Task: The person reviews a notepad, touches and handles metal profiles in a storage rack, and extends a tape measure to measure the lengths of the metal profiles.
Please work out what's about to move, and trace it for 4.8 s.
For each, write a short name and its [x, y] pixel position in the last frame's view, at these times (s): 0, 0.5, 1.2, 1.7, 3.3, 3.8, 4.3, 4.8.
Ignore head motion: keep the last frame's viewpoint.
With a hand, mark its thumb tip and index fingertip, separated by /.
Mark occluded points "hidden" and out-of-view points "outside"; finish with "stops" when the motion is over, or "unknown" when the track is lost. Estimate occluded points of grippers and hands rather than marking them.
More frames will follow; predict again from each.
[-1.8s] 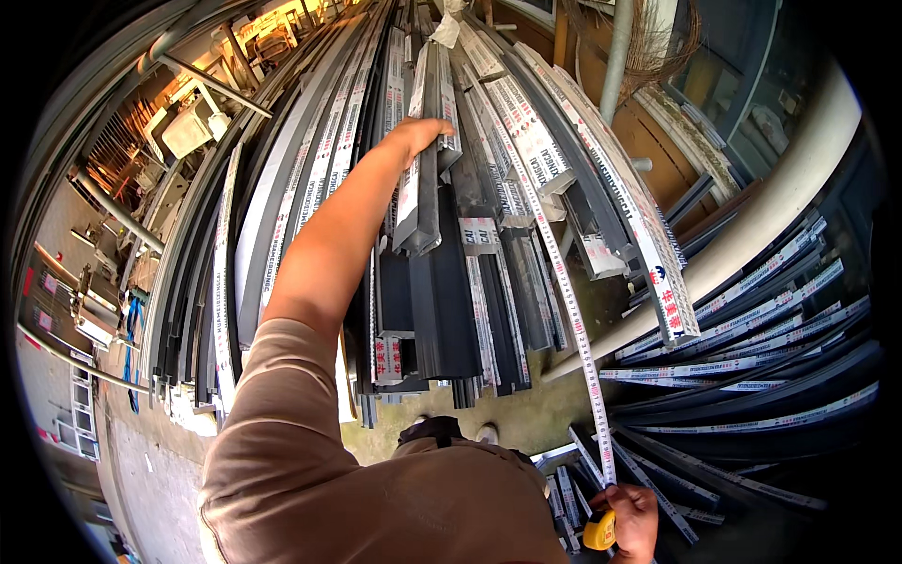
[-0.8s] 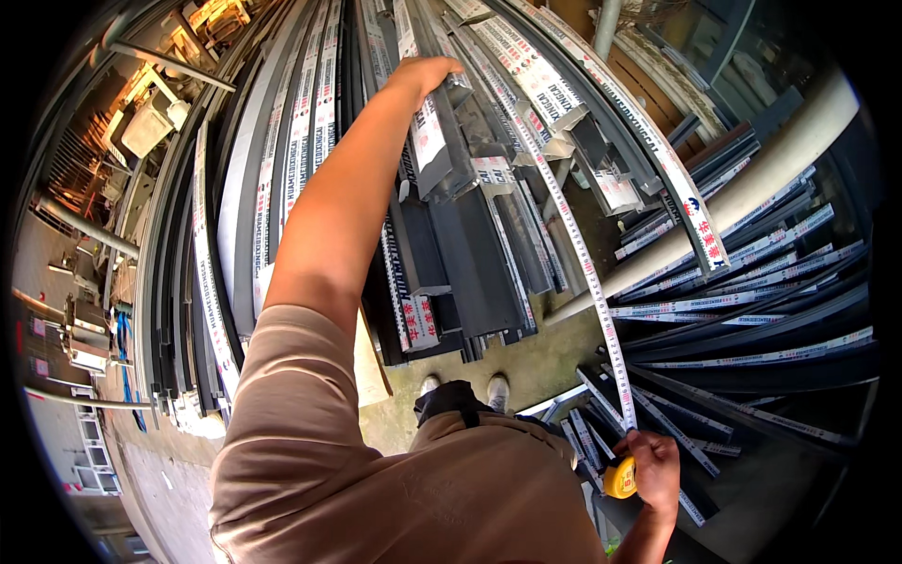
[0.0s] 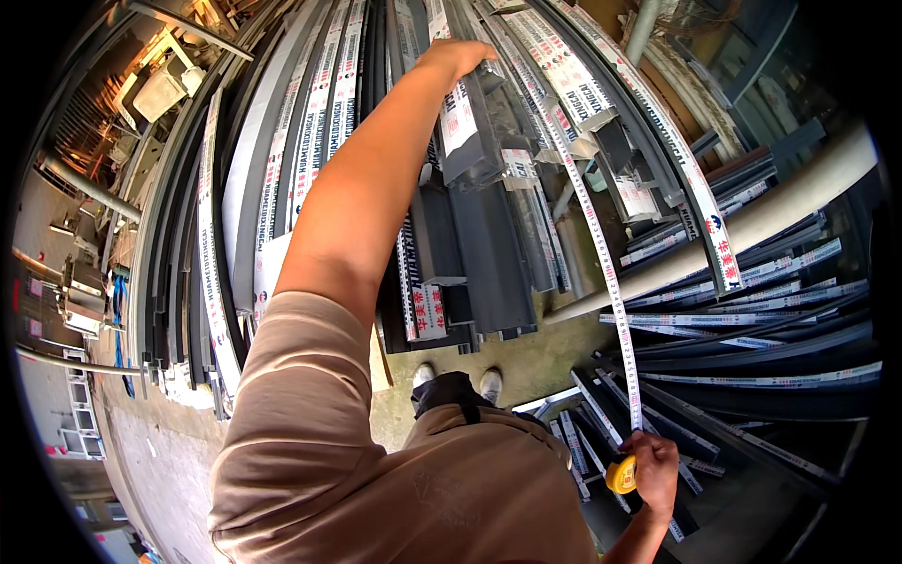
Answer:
short grey metal profile with white label: [462, 106] [450, 107] [457, 89] [487, 95] [535, 86] [563, 77] stops
short silver metal profile with printed film: [564, 68] [564, 68] [564, 68] [564, 68] [564, 68] [564, 68] [557, 52] [558, 50]
left hand: [495, 57]/[466, 56] [482, 53]/[475, 64] [486, 63]/[469, 69] [502, 76]/[462, 56] [534, 88]/[496, 65] [624, 162]/[627, 105] [597, 116]/[601, 83] [575, 103]/[581, 83]

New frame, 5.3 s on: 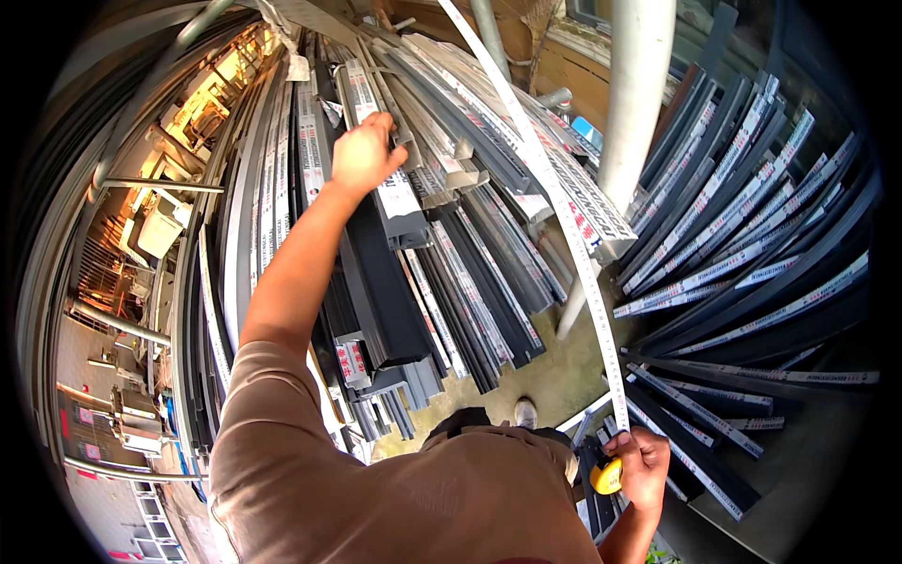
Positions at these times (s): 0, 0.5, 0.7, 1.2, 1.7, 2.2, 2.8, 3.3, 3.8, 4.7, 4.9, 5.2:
yellow tape measure: [607, 475] [606, 474] [606, 474] [601, 479] [613, 475] [611, 483] [606, 485] [605, 488] [605, 491] [589, 470] [587, 469] [577, 474]
short silver metal profile with printed film: [396, 120] [386, 105] [390, 100] [384, 112] [414, 118] stops
left hand: [401, 150]/[389, 131] [401, 149]/[388, 134] [402, 151]/[389, 136] [388, 159]/[367, 155] [416, 157]/[404, 135] [401, 240]/[421, 182] [361, 159]/[354, 132] [384, 213]/[383, 184] [399, 237]/[389, 218] [422, 319]/[421, 289] [418, 345]/[418, 311] [434, 398]/[438, 365]
right hand: [624, 435]/[611, 452] [625, 431]/[611, 449] [627, 435]/[613, 451] [616, 439]/[605, 456] [625, 435]/[615, 450] [621, 446]/[613, 458] [620, 448]/[610, 461] [616, 451]/[608, 464] [615, 454]/[608, 466] [596, 428]/[587, 445] [593, 428]/[583, 444] [585, 436]/[575, 448]

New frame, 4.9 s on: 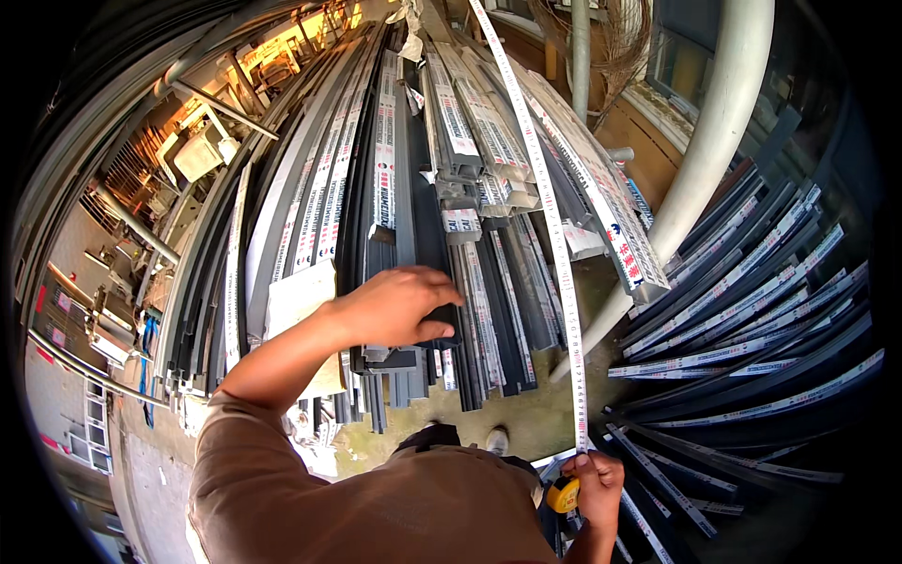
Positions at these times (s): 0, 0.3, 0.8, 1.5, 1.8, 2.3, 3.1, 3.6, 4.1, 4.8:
yellow tape measure: [564, 495] [553, 498] [559, 508] [595, 525] [597, 515] [592, 517] [595, 513] [649, 456] [663, 472] [668, 460]
wide metal profile with printed white film: [599, 197] [599, 197] [599, 197] [564, 147] [518, 137] [462, 131] [462, 124] [468, 130] [474, 125] [474, 125]
left hand: [447, 333]/[455, 302] [449, 386]/[463, 356] [574, 326]/[583, 322] [596, 222]/[609, 223] [542, 226]/[549, 227] [496, 194]/[476, 189] [485, 205]/[467, 165] [477, 211]/[464, 163] [538, 225]/[539, 183] [579, 216]/[570, 231]
right hand: [580, 457]/[566, 471] [570, 464]/[556, 473] [575, 473]/[562, 483] [619, 491]/[603, 501] [624, 476]/[605, 490] [619, 481]/[601, 493] [618, 475]/[601, 489] [655, 404]/[641, 431] [670, 419]/[653, 445] [670, 413]/[656, 440]

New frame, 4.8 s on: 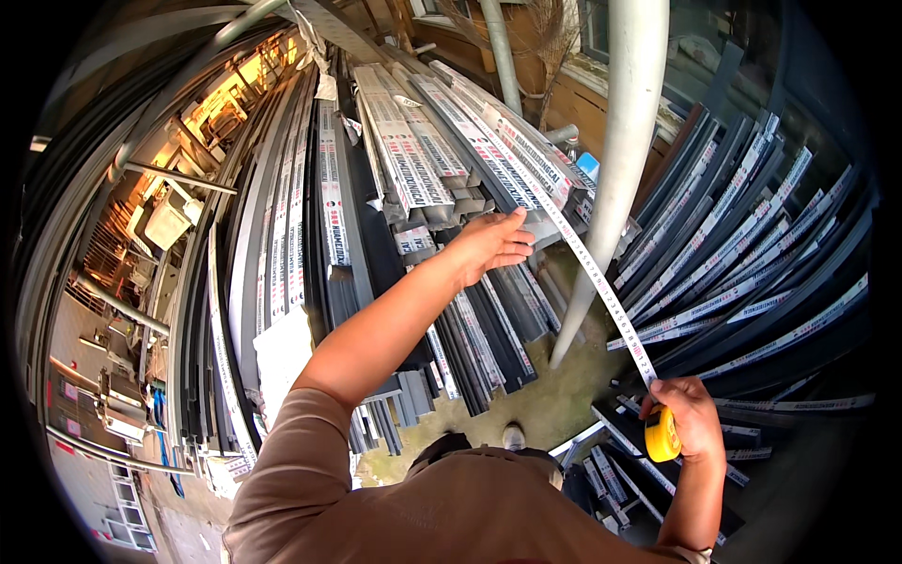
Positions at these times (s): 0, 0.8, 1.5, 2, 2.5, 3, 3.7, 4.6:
yellow tape measure: [662, 434] [665, 428] [657, 443] [654, 441] [640, 426] [631, 407] [636, 414] [630, 397]
dark hollow metal profile with lettered film: [486, 155] [480, 157] [483, 155] [437, 113] [394, 115] [411, 148] [423, 172] [401, 165]
left hand: [523, 210]/[522, 226] [523, 210]/[523, 224] [522, 198]/[528, 205] [413, 137]/[423, 139] [372, 161]/[381, 161] [388, 208]/[395, 210] [392, 217]/[404, 217] [465, 217]/[472, 222]
right hand: [654, 387]/[646, 416] [655, 378]/[647, 411] [651, 390]/[644, 421] [657, 384]/[647, 412] [636, 377]/[631, 402] [625, 359]/[622, 388] [633, 366]/[628, 395] [631, 346]/[626, 374]

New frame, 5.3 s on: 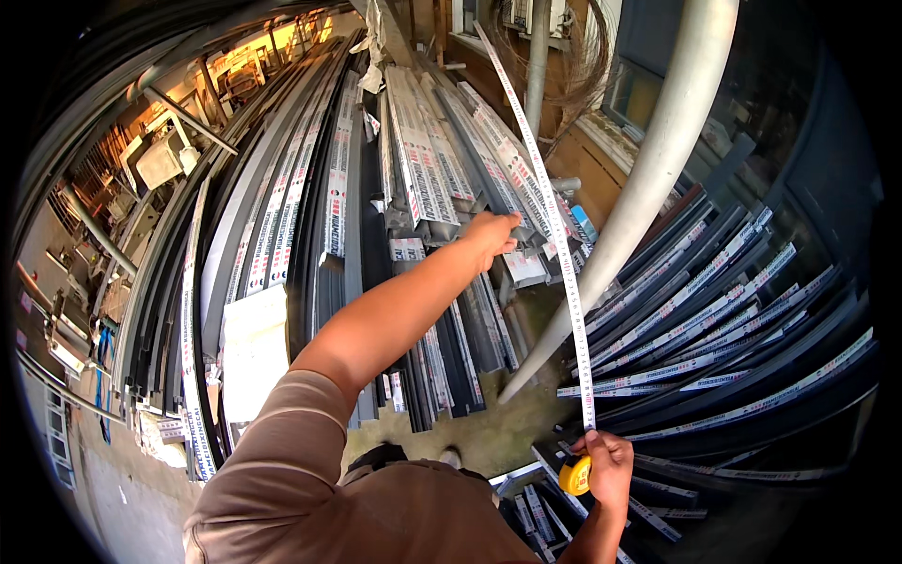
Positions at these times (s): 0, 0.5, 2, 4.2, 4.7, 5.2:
yellow tape measure: [575, 475] [583, 459] [458, 472] [383, 482] stops
long black metal profile with white lettered film: [189, 310] [189, 310] [162, 354] [153, 359] stops
left hand: [522, 217]/[515, 225] [470, 477]/[499, 447] [202, 481]/[230, 451] unknown
right hand: [591, 434]/[576, 452] [597, 414]/[586, 435] [479, 430]/[464, 449] [390, 444]/[382, 457] [384, 441]/[380, 456] [389, 446]/[382, 460]

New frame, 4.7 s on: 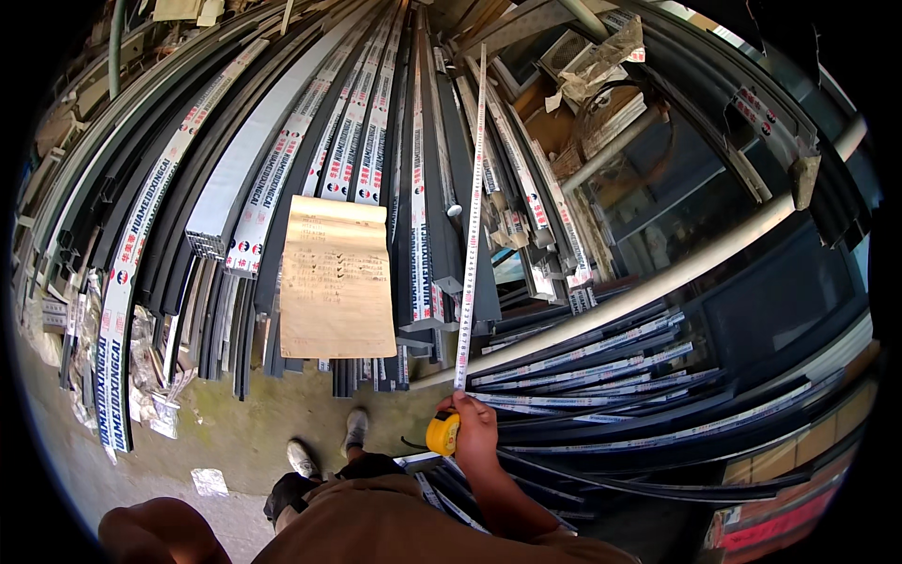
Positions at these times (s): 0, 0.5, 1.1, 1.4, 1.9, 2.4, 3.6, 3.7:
yellow tape measure: [444, 433] [446, 438] [447, 442] [451, 441] [461, 461] [472, 480] [492, 475] [493, 475]
right hand: [458, 393]/[441, 409] [461, 399]/[443, 414] [459, 406]/[445, 420] [460, 404]/[446, 419] [467, 425]/[455, 439] [475, 447]/[464, 459] [500, 442]/[487, 456] [500, 442]/[487, 456]

